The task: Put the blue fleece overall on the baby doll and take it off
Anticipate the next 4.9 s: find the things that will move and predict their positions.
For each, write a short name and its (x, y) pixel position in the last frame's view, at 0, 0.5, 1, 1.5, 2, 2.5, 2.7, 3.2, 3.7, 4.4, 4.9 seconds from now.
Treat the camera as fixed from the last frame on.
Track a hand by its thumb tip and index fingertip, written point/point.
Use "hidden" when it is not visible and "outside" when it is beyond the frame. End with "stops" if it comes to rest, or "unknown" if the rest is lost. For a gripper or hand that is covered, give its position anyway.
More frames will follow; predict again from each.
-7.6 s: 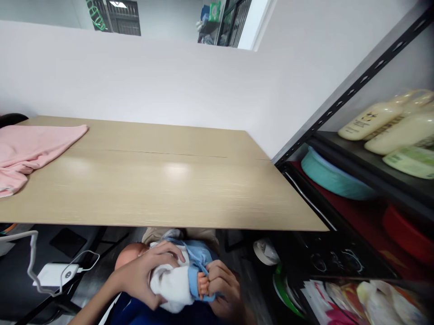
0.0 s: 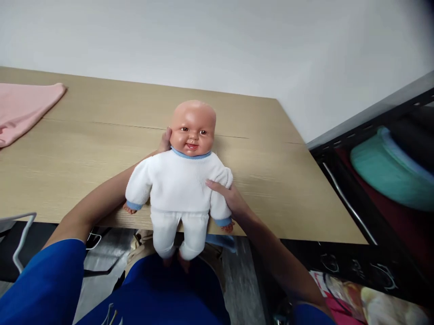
baby doll in white outfit: (182, 188) (183, 158) (185, 143) (185, 142) (185, 143) stops
right hand: (203, 180)/(202, 172) (206, 155)/(201, 156) (212, 157)/(211, 153) (211, 161)/(216, 151) (212, 161)/(215, 155) (212, 161)/(215, 154) (212, 160)/(215, 155) (239, 146)/(235, 144) (221, 169)/(219, 165) (197, 226)/(206, 220) (209, 215)/(213, 213)

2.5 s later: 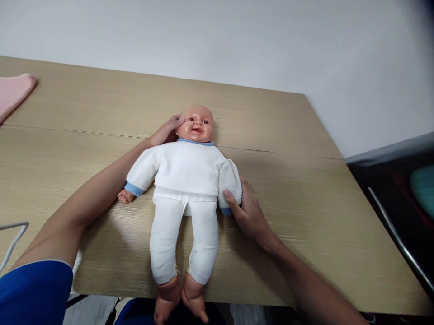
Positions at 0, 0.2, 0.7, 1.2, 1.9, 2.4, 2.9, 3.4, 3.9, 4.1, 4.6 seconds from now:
left hand: (186, 116)/(192, 117) (186, 116)/(192, 119) (173, 106)/(171, 102) outside/(222, 305) (162, 295)/(140, 298) (159, 274)/(143, 276) (182, 299)/(181, 290) (206, 268)/(198, 246) (190, 306)/(188, 288) outside outside
right hand: (224, 191)/(227, 176) (224, 189)/(226, 177) (264, 172)/(256, 165) (243, 223)/(239, 213) (204, 287)/(217, 290) (220, 272)/(227, 279) (216, 276)/(223, 264) (232, 290)/(232, 273) (239, 302)/(234, 286) outside outside

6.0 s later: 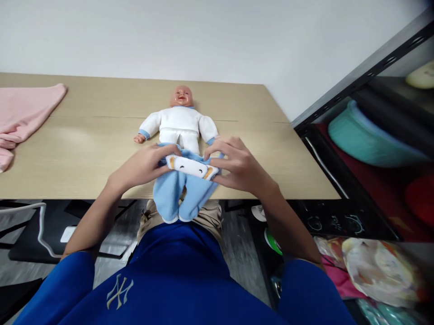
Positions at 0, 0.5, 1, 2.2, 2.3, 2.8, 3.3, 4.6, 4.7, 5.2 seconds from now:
blue fleece overall: (184, 183) (188, 191) (190, 175) (172, 152) (177, 155) (178, 167) (180, 151) (173, 162) (172, 161) (176, 155)
left hand: (177, 165)/(179, 161) (187, 179)/(183, 172) (184, 171)/(188, 164) (170, 179)/(168, 174) (179, 177)/(169, 171) (172, 170)/(171, 164) (175, 155)/(172, 152) (165, 174)/(162, 163) (164, 174)/(162, 162) (162, 164)/(161, 157)
right hand: (206, 170)/(209, 173) (195, 185)/(205, 180) (191, 190)/(176, 171) (174, 178)/(171, 164) (180, 165)/(181, 159) (182, 169)/(182, 166) (183, 155)/(185, 152) (182, 174)/(175, 157) (181, 173)/(174, 156) (182, 162)/(177, 153)

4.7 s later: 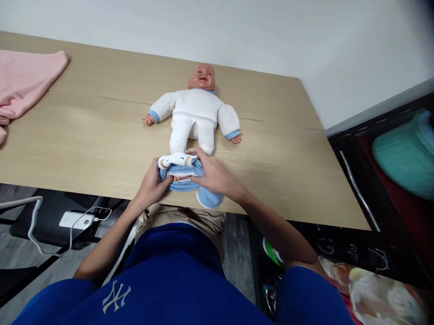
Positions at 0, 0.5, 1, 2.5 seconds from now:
blue fleece overall: (188, 175) (192, 167) (194, 162) (207, 163)
left hand: (171, 174)/(169, 160) (169, 163)/(169, 155) (173, 159)/(170, 146) (198, 162)/(196, 156)
right hand: (190, 176)/(184, 156) (192, 164)/(188, 153) (188, 164)/(189, 154) (217, 153)/(213, 159)

